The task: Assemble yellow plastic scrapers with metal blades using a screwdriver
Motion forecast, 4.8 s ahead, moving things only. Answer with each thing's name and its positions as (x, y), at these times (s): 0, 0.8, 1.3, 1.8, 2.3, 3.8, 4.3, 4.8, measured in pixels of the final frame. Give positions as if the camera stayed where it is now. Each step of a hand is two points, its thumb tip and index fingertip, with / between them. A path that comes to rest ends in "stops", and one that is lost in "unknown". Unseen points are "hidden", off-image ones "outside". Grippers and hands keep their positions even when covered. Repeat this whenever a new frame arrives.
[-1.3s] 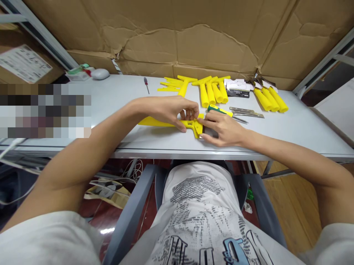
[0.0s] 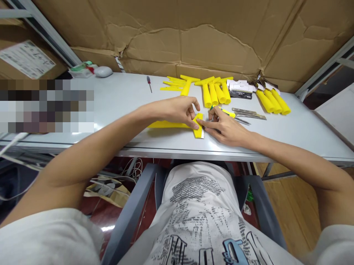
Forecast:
yellow plastic scraper handle: (176, 124) (177, 121) (176, 121) (176, 121) (176, 121) (176, 121) (176, 121) (183, 121)
left hand: (199, 129)/(198, 113) (197, 129)/(200, 119) (217, 116)/(210, 117) (211, 115)/(211, 117) (210, 116)/(205, 121) (204, 104)/(204, 107) (208, 101)/(205, 107) (192, 132)/(196, 117)
right hand: (205, 129)/(196, 125) (216, 121)/(206, 101) (214, 119)/(209, 103) (217, 116)/(204, 105) (213, 112)/(201, 101) (219, 113)/(210, 92) (217, 112)/(208, 94) (212, 118)/(205, 115)

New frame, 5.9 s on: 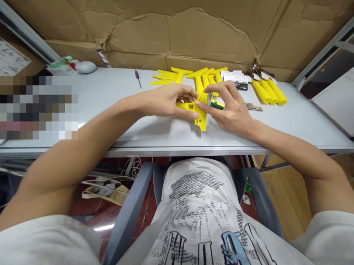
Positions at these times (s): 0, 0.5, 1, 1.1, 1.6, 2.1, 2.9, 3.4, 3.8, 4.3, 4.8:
yellow plastic scraper handle: (183, 107) (185, 103) (186, 104) (187, 104) (187, 101) (185, 107) hidden hidden hidden (181, 105) (181, 105)
metal scraper blade: (209, 105) (208, 98) (209, 101) (210, 100) (213, 95) (209, 102) (204, 101) (204, 100) (204, 99) (204, 97) (211, 102)
yellow plastic clamp plate: (202, 112) (203, 105) (205, 105) (205, 104) (206, 99) (210, 122) (210, 122) (207, 115) (209, 98) (207, 99) (205, 101)
left hand: (200, 117)/(198, 106) (214, 114)/(204, 108) (203, 108)/(199, 110) (203, 108)/(201, 110) (202, 104)/(199, 108) (205, 115)/(194, 109) unknown
right hand: (203, 110)/(192, 102) (204, 102)/(206, 99) (203, 103)/(205, 106) (203, 102)/(205, 106) (204, 99)/(207, 104) (198, 101)/(210, 109) (200, 104)/(212, 112) (205, 126)/(212, 117) (203, 103)/(214, 100) (200, 105)/(214, 103) (198, 105)/(213, 106)

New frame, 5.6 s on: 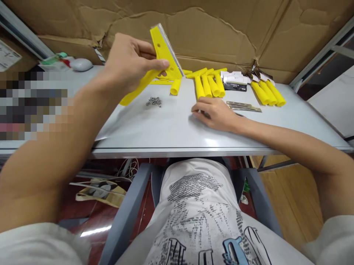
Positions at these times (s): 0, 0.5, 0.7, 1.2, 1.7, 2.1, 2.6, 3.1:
metal scraper blade: (171, 50) (169, 52) (171, 54) (172, 59) (172, 60) (172, 58) (172, 58) (175, 63)
yellow plastic clamp plate: (164, 54) (162, 55) (164, 57) (165, 61) (166, 63) (166, 61) (166, 60) (169, 64)
small metal screw: hidden hidden hidden (163, 110) (168, 116) stops
left hand: (168, 70)/(171, 60) (168, 69)/(167, 63) (168, 71)/(169, 65) (173, 72)/(170, 65) (186, 75)/(173, 68) (179, 72)/(172, 68) (178, 73)/(172, 68) (178, 78)/(174, 73)
right hand: (192, 111)/(191, 114) (164, 103)/(164, 109) (169, 103)/(164, 108) (173, 106)/(168, 111) (179, 109)/(178, 113) (183, 106)/(176, 112) (164, 111)/(163, 117) (179, 118)/(173, 123)

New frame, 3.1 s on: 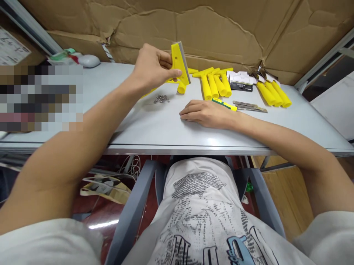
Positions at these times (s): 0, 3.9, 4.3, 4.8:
yellow plastic scraper handle: (158, 84) (182, 96) (190, 104) (196, 100)
metal scraper blade: (185, 63) (213, 83) (225, 91) (227, 89)
yellow plastic clamp plate: (179, 64) (207, 83) (218, 92) (220, 90)
left hand: (187, 78)/(182, 73) (212, 95)/(204, 90) (221, 106)/(216, 100) (225, 105)/(212, 76)

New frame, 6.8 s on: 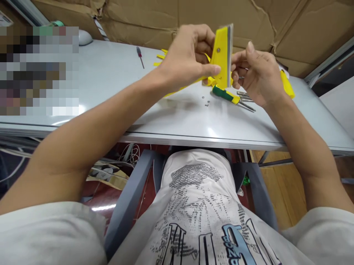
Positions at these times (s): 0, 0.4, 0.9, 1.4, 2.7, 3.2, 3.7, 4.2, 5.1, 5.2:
yellow plastic scraper handle: (189, 82) (180, 81) (189, 88) (197, 95) (188, 82) (181, 74) (159, 57) (146, 46) (170, 76) (170, 77)
metal scraper blade: (230, 55) (214, 52) (223, 70) (230, 86) (230, 74) (229, 74) (210, 46) (201, 28) (218, 103) (219, 104)
yellow plastic clamp plate: (221, 57) (207, 54) (216, 71) (223, 82) (224, 73) (223, 73) (204, 44) (194, 28) (212, 100) (213, 102)
green and yellow screwdriver: (232, 98) (232, 98) (232, 98) (232, 98) (232, 98) (232, 98) (232, 98) (232, 98) (239, 98) (246, 90)
small metal nut: (209, 102) (208, 101) (224, 68) (223, 76) hidden hidden hidden hidden hidden hidden
left hand: (236, 80)/(217, 53) (227, 74)/(202, 51) (226, 87)/(210, 67) (224, 95)/(221, 81) (228, 88)/(230, 76) (217, 73)/(220, 74) (202, 45)/(198, 40) (191, 22)/(185, 23) (202, 106)/(203, 106) (203, 106)/(202, 105)
right hand: (237, 47)/(232, 67) (210, 101)/(204, 105) (216, 70)/(220, 79) (209, 76)/(219, 79) (217, 65)/(231, 63) (215, 67)/(237, 63) (206, 102)/(199, 103) (186, 88)/(178, 95) (227, 99)/(219, 87) (229, 92)/(222, 73)

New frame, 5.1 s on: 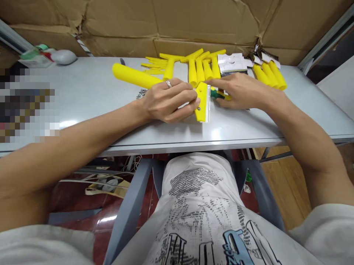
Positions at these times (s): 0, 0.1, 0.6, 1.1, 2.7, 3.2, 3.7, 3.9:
yellow plastic scraper handle: (154, 83) (154, 84) (163, 85) (162, 84) stops
yellow plastic clamp plate: (201, 102) (202, 103) (207, 105) (208, 103) (209, 99) stops
green and yellow screwdriver: (226, 96) (230, 88) (227, 62) (224, 65) (213, 69) (210, 72) (209, 74) (211, 73)
left hand: (191, 109)/(194, 108) (192, 109)/(192, 107) (199, 109)/(194, 109) (203, 107)/(196, 107) (199, 108)/(200, 102) (200, 108)/(202, 104) (201, 107)/(204, 102) (202, 108)/(204, 103)
right hand: (217, 98)/(208, 87) (218, 91)/(207, 73) (225, 59)/(254, 5) (240, 66)/(267, 2) outside/(229, 25) outside/(218, 11) (226, 17)/(206, 28) (234, 31)/(223, 27)

